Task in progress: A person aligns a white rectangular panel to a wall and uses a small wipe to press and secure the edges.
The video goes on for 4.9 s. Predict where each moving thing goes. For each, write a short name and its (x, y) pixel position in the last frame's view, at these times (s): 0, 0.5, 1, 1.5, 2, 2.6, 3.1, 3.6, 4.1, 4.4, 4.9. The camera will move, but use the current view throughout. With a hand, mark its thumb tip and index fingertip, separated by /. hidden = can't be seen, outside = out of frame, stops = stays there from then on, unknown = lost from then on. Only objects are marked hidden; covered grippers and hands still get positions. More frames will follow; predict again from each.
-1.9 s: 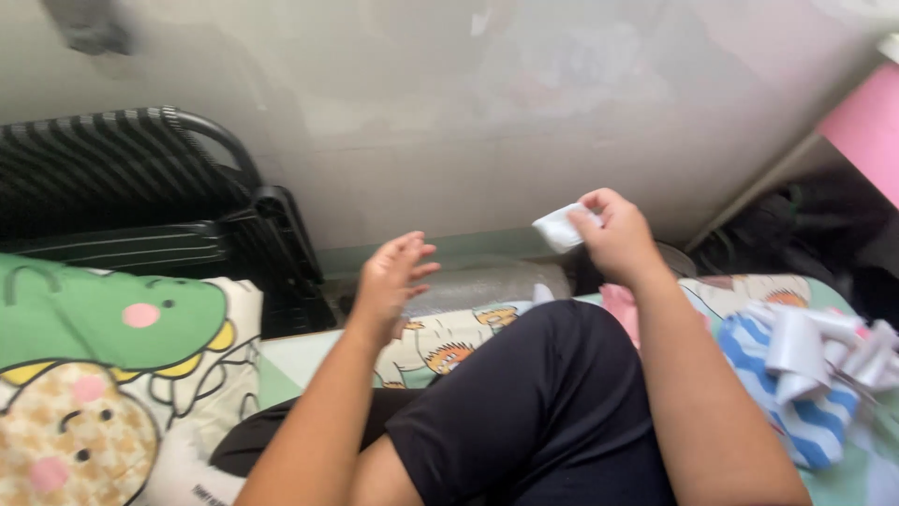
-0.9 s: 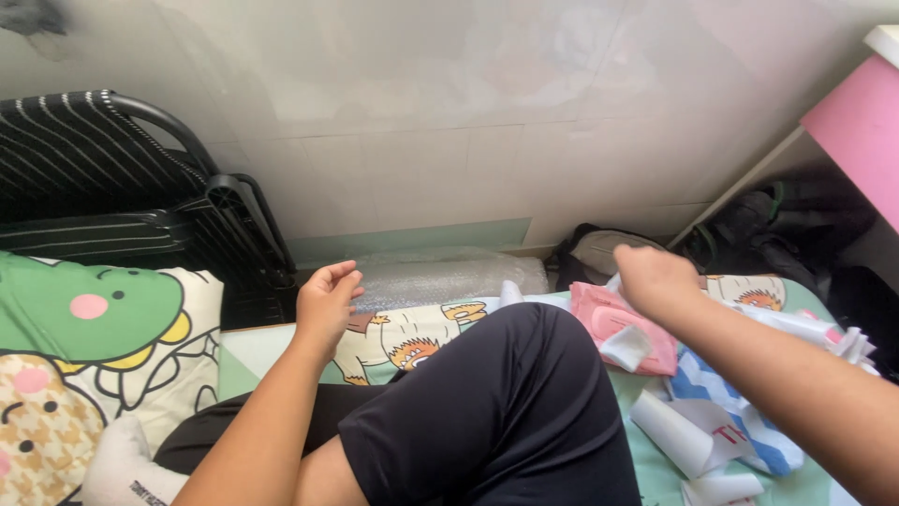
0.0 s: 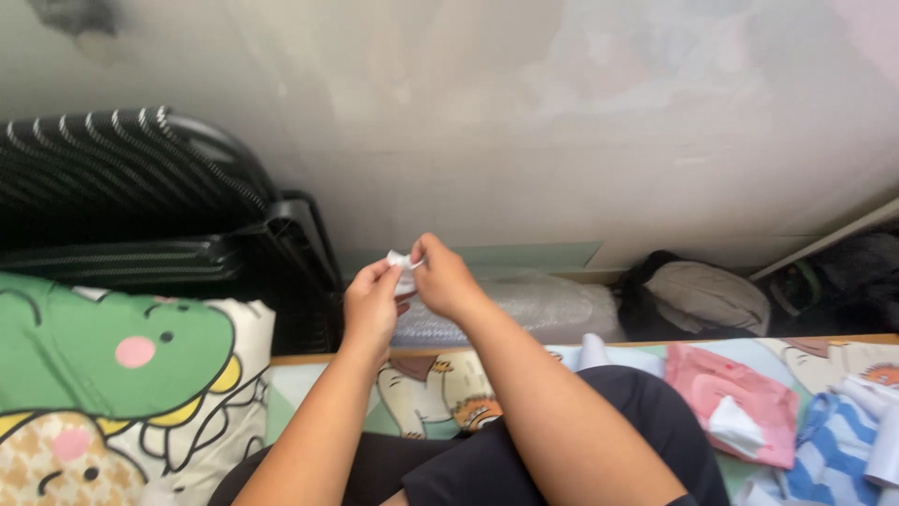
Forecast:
small white wipe: (402, 270) (434, 313) (422, 308) (424, 291) (416, 275) (423, 285) (442, 307) (427, 314) (426, 314) (415, 318) (389, 226)
left hand: (397, 266)/(396, 262) (431, 329)/(415, 305) (421, 306)/(420, 306) (423, 294)/(418, 286) (407, 284)/(410, 270) (384, 296)/(396, 278) (435, 313)/(440, 301) (401, 288)/(413, 273) (425, 319)/(419, 286) (424, 312)/(422, 299) (390, 226)/(384, 230)
right hand: (423, 265)/(415, 263) (448, 318)/(453, 292) (435, 323)/(429, 293) (441, 282)/(439, 283) (455, 262)/(468, 260) (457, 265)/(453, 267) (451, 279)/(444, 278) (451, 306)/(427, 302) (429, 315)/(430, 294) (415, 302)/(421, 307) (395, 226)/(406, 224)

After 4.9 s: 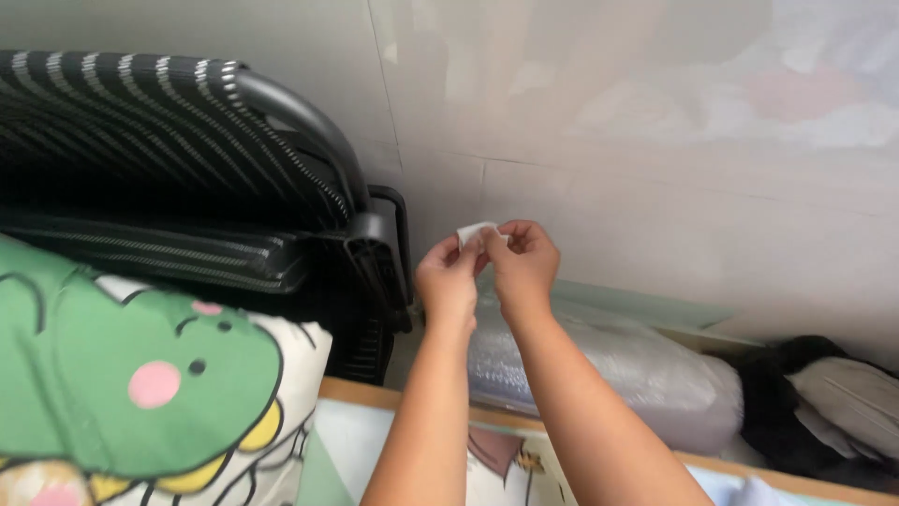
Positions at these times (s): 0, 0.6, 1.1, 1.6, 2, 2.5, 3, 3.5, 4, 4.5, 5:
small white wipe: (478, 235) (478, 170) (474, 196) (469, 237) (469, 259) (469, 240) (469, 197) (476, 184) (470, 240) (472, 216) (484, 167)
left hand: (479, 236)/(468, 236) (482, 171)/(470, 172) (473, 202)/(465, 200) (470, 242)/(465, 241) (469, 262)/(464, 263) (470, 244)/(461, 245) (473, 201)/(466, 200) (474, 188)/(467, 190) (471, 246)/(467, 244) (472, 221)/(467, 218) (479, 172)/(473, 172)
right hand: (486, 238)/(499, 238) (489, 170)/(498, 169) (483, 199)/(487, 206) (479, 238)/(480, 244) (477, 258)/(482, 265) (474, 241)/(480, 249) (480, 198)/(488, 207) (488, 187)/(494, 198) (478, 242)/(482, 250) (481, 218)/(487, 223) (495, 170)/(500, 179)

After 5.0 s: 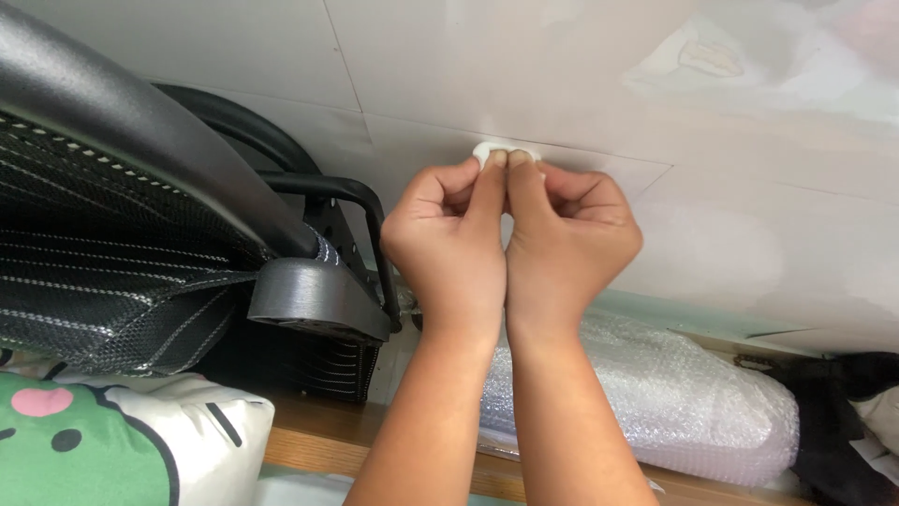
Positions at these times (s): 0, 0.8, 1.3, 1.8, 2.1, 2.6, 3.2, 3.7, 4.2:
small white wipe: (503, 150) (497, 156) (485, 171) (484, 162) (477, 193) (481, 194) (467, 238) hidden hidden
left hand: (496, 158)/(486, 158) (493, 164)/(489, 165) (483, 181)/(481, 180) (480, 171)/(476, 174) (474, 200)/(472, 204) (470, 193)/(458, 198) (467, 240)/(438, 234) (488, 243)/(477, 193) (495, 252)/(475, 188)
right hand: (521, 155)/(529, 169) (520, 161)/(527, 173) (506, 180)/(507, 187) (507, 172)/(510, 182) (493, 202)/(496, 207) (518, 196)/(524, 204) (502, 215)/(516, 219) (504, 198)/(511, 221) (515, 187)/(519, 208)

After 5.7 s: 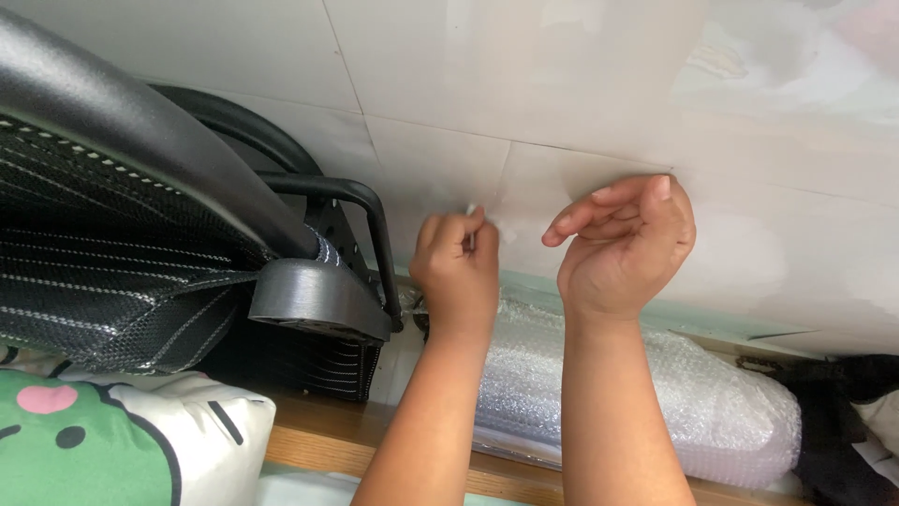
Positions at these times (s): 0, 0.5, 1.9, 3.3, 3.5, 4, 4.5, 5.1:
small white wipe: (472, 214) (477, 263) (501, 190) (497, 206) (502, 169) (495, 201) (491, 195) (460, 222)
left hand: (471, 214)/(480, 225) (460, 263)/(462, 255) (496, 188)/(501, 195) (478, 202)/(496, 190) (480, 172)/(499, 168) (469, 202)/(492, 194) (466, 197)/(489, 191) (438, 216)/(436, 225)
right hand: (662, 184)/(598, 205) (516, 199)/(517, 219) (546, 259)/(538, 263) (527, 294)/(519, 296) (525, 293)/(516, 296) (520, 292)/(514, 296) (520, 295)/(513, 296) (515, 300)/(505, 297)

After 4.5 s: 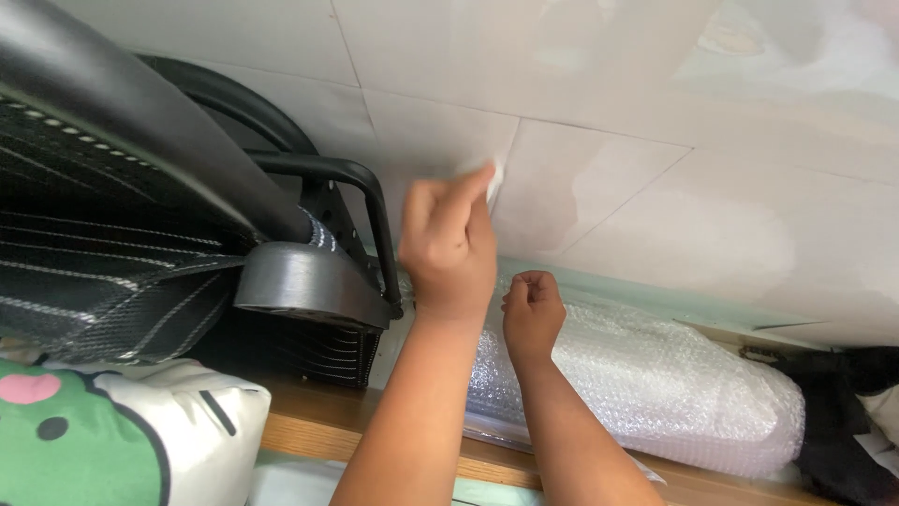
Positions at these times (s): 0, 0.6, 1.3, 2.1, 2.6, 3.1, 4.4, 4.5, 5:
small white wipe: (492, 177) (460, 206) (375, 104) (367, 114) (402, 158) (412, 231) (442, 235) (445, 233) (455, 234)
left hand: (466, 179)/(490, 172) (436, 199)/(434, 209) (517, 185)/(399, 118) (535, 192)/(397, 112) (519, 225)/(407, 164) (471, 251)/(397, 224) (509, 261)/(429, 227) (504, 259)/(430, 233) (470, 245)/(437, 231)
right hand: (520, 282)/(513, 284) (515, 288)/(505, 284) (507, 282)/(504, 279) (505, 281)/(508, 276) (498, 280)/(506, 272) (503, 285)/(496, 286) (509, 257)/(498, 260) (506, 260)/(497, 261) (471, 260)/(467, 255)

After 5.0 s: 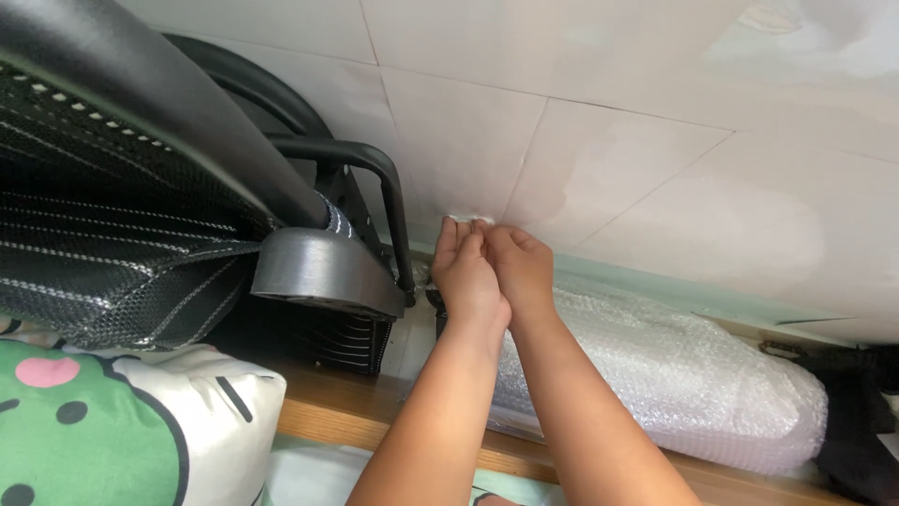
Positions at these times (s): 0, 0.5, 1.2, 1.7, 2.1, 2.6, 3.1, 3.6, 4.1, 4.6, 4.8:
small white wipe: (469, 219) (457, 174) (460, 168) (465, 188) (469, 162) (457, 223) (423, 182) (447, 225) (431, 196) (441, 210) (439, 202)
left hand: (485, 231)/(450, 216) (488, 190)/(437, 174) (468, 176)/(448, 177) (471, 191)/(459, 194) (475, 165)/(462, 179) (465, 221)/(457, 224) (442, 184)/(461, 187) (450, 231)/(462, 241) (440, 202)/(449, 232) (445, 213)/(451, 225) (447, 202)/(451, 209)
right hand: (485, 246)/(481, 241) (491, 227)/(490, 224) (476, 193)/(477, 199) (476, 180)/(475, 193) (497, 179)/(493, 196) (477, 239)/(474, 245) (442, 208)/(442, 195) (450, 257)/(455, 237) (454, 245)/(440, 217) (450, 245)/(449, 216) (463, 232)/(454, 207)

